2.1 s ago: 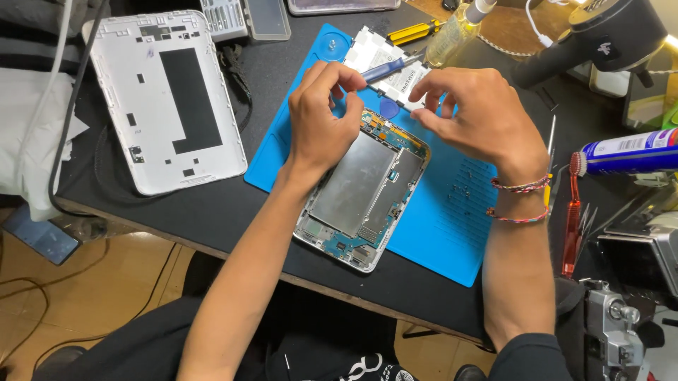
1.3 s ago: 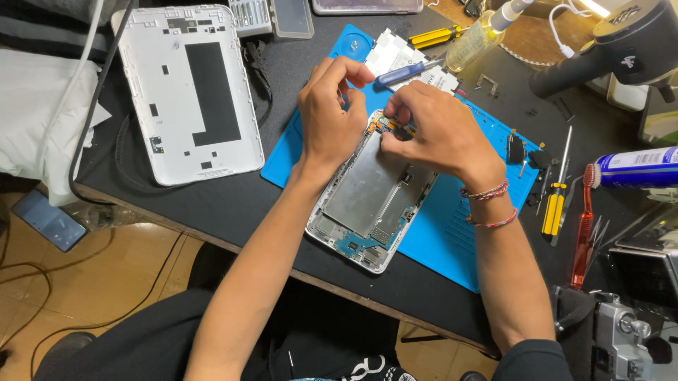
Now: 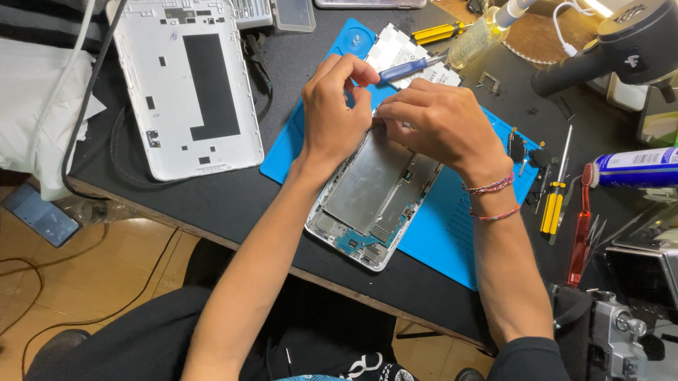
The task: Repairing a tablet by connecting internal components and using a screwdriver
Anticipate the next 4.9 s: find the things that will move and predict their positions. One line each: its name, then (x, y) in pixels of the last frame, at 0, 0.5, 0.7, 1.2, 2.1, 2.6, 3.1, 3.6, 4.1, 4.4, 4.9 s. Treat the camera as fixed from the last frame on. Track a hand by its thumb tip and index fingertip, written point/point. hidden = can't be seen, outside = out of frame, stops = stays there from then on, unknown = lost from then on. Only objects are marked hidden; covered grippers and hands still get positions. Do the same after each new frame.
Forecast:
left hand: (354, 92)/(372, 86) (372, 119)/(384, 115) (361, 119)/(385, 123) (359, 117)/(372, 124) (360, 115)/(391, 113) (392, 140)/(401, 125) (393, 134)/(401, 125) (410, 142)/(417, 130) (408, 138)/(407, 135) (408, 136)/(406, 135) (402, 136)/(403, 136)
right hand: (397, 113)/(384, 117) (427, 91)/(412, 90) (431, 100)/(410, 99) (450, 109)/(419, 108) (474, 107)/(438, 103) (477, 107)/(443, 103) (481, 105)/(448, 99) (478, 108)/(446, 105) (473, 108)/(444, 104) (470, 109)/(443, 104) (462, 112)/(433, 109)

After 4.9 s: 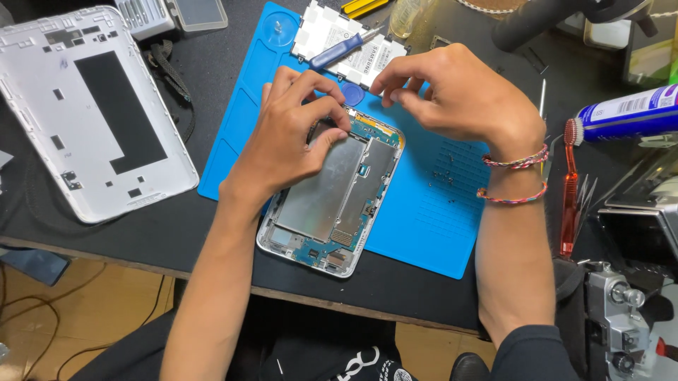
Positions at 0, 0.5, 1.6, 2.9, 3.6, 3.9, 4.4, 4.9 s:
small orange flex cable: (315, 118) (315, 118) (315, 118) (315, 118) (315, 118) (316, 113) (313, 119) (320, 95)
small blue charging port circuit board: (370, 128) (370, 128) (363, 126) (352, 123) (359, 125) (359, 125) (354, 122) (351, 121)
left hand: (344, 132)/(342, 132) (341, 127)/(341, 130) (331, 130)/(343, 115) (331, 129)/(340, 104) (336, 129)/(330, 106) (337, 129)/(326, 105) (334, 128)/(331, 103) (303, 126)/(324, 79)
right hand: (405, 92)/(374, 94) (401, 96)/(372, 101) (378, 125)/(368, 120) (360, 140)/(359, 122) (368, 155)/(379, 125) (367, 156)/(376, 120) (360, 140)/(365, 120) (358, 140)/(364, 123)

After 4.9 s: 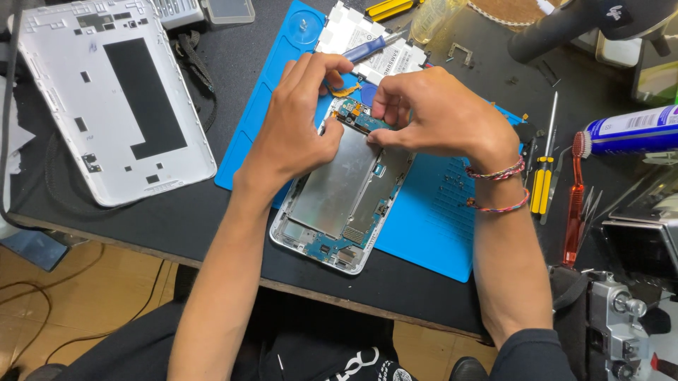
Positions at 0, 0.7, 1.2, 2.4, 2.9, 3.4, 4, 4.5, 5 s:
left hand: (324, 122)/(349, 77) (338, 97)/(349, 78) (336, 97)/(353, 76) (329, 99)/(351, 77) (308, 115)/(343, 80) (330, 103)/(340, 95) (333, 97)/(342, 97) (329, 105)/(343, 99) (326, 110)/(344, 99)
right hand: (375, 139)/(382, 122) (368, 145)/(379, 121) (368, 134)/(378, 120) (359, 115)/(368, 95) (367, 103)/(370, 105) (365, 106)/(369, 105) (366, 110)/(364, 108) (367, 112)/(358, 104) (371, 110)/(360, 103)

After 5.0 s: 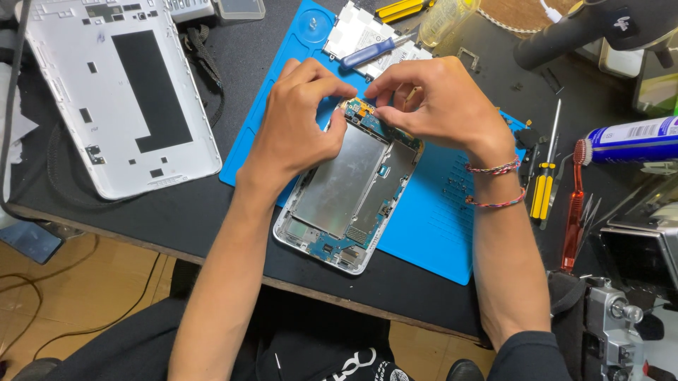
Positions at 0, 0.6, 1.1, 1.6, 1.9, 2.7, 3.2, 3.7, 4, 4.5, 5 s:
small orange flex cable: (358, 103) (357, 98) (363, 93) (407, 87) (485, 136) (500, 117) (488, 123) hidden hidden hidden hidden
left hand: (336, 109)/(355, 99) (345, 101)/(353, 91) (348, 92)/(355, 90) (387, 93)/(397, 86) (461, 141)/(473, 127) (484, 116)/(482, 109) (378, 73)/(393, 68) (349, 129)/(360, 103) (354, 120)/(364, 101) (357, 116)/(360, 103) (352, 112)/(354, 99)
right hand: (380, 110)/(369, 102) (375, 113)/(372, 103) (375, 99)/(379, 106) (402, 88)/(405, 82) (486, 135)/(487, 131) (503, 120)/(500, 117) (464, 118)/(458, 110) (372, 141)/(388, 123) (378, 142)/(391, 123) (386, 144)/(401, 130) (384, 138)/(394, 125)

